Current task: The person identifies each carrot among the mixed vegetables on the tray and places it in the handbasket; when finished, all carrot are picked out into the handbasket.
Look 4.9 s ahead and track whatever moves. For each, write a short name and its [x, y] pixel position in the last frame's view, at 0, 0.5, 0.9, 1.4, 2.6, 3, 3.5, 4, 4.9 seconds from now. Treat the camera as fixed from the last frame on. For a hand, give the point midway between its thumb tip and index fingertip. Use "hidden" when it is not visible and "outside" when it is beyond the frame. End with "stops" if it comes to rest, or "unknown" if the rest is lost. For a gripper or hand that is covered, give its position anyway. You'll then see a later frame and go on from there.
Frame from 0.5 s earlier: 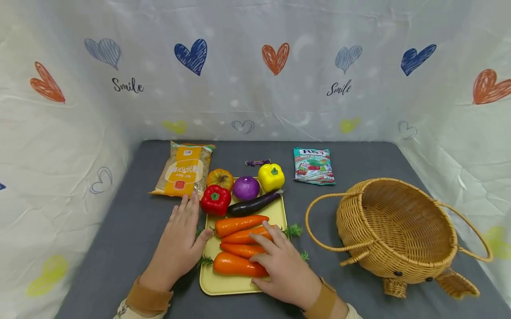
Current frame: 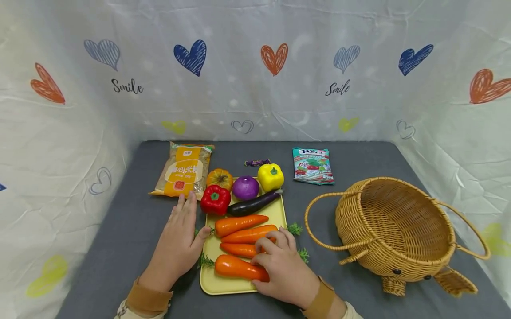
orange carrot with green top: [240, 269] [242, 264] [253, 246] [275, 214] [380, 194] [429, 248] stops
orange carrot with green top: [242, 251] [242, 251] [242, 251] [242, 251] [242, 251] [242, 251] [253, 264] [250, 262] [257, 233]
left hand: [201, 211] [199, 210] [199, 213] [209, 231] [210, 239] stops
right hand: [251, 276] [255, 267] [269, 249] [287, 230] [361, 213] [345, 216] [251, 257] [261, 267] [264, 242]

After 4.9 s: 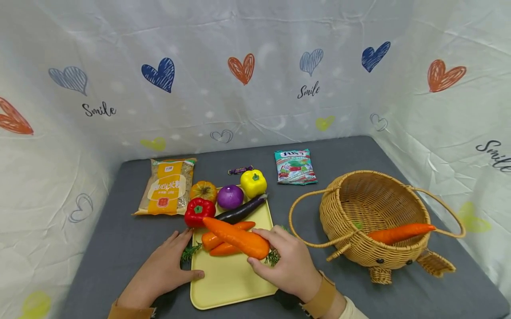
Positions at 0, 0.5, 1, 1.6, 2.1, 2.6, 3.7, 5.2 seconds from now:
orange carrot with green top: [240, 238] [264, 215] [358, 194] [364, 216] stops
orange carrot with green top: [229, 249] [229, 249] [229, 249] [229, 249] [242, 256] [241, 242] [374, 231] [374, 231]
orange carrot with green top: [214, 240] [214, 240] [214, 240] [214, 240] [214, 240] [214, 240] [214, 240] [231, 256]
right hand: [248, 247] [265, 229] [336, 203] [283, 212] [256, 256] [256, 253] [331, 203] [254, 269]

